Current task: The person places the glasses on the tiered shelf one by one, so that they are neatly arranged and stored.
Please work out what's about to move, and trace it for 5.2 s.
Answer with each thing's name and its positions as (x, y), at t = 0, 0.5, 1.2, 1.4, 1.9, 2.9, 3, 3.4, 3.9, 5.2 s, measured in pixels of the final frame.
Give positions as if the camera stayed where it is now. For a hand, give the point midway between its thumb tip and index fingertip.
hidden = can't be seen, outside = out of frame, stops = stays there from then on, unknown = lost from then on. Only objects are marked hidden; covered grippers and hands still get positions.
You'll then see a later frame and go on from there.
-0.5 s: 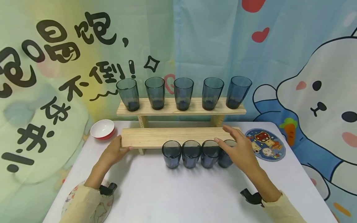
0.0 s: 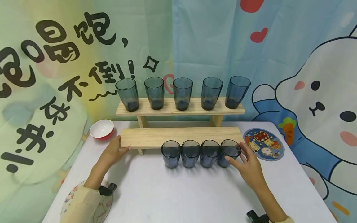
blue-tinted glass: (229, 153) (228, 153) (231, 151) (234, 147) (239, 130) (238, 127) stops
right hand: (236, 148) (231, 151) (234, 150) (238, 145) (243, 132) (241, 127) (242, 126) (244, 127) (238, 142) (212, 152)

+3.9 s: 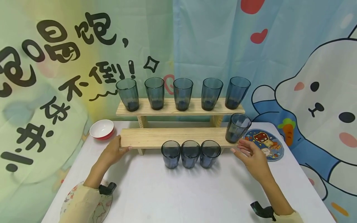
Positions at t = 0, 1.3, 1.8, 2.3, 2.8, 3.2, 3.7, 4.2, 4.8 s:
blue-tinted glass: (210, 154) (210, 154) (210, 154) (211, 152) (214, 136) (211, 128) stops
right hand: (238, 143) (212, 153) (212, 152) (214, 150) (216, 135) (214, 126) (213, 124) (213, 125) (219, 131)

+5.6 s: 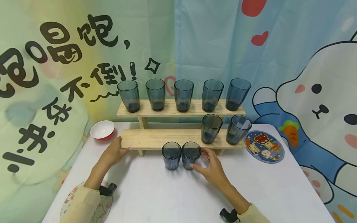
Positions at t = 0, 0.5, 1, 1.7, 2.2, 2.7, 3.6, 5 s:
blue-tinted glass: (191, 155) (191, 155) (191, 155) (193, 153) (192, 140) (187, 133) (184, 129) (184, 129)
right hand: (200, 154) (195, 154) (194, 154) (196, 151) (195, 139) (190, 132) (187, 127) (191, 148)

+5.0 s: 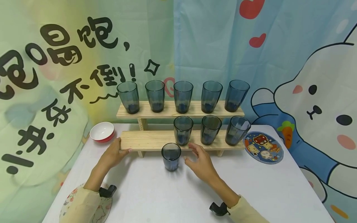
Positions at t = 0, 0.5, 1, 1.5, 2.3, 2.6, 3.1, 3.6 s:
blue-tinted glass: (171, 157) (171, 157) (172, 156) (172, 157) (167, 156) (163, 150) (152, 138) (150, 130)
right hand: (190, 149) (178, 155) (177, 155) (177, 155) (173, 156) (168, 149) (158, 138) (157, 129)

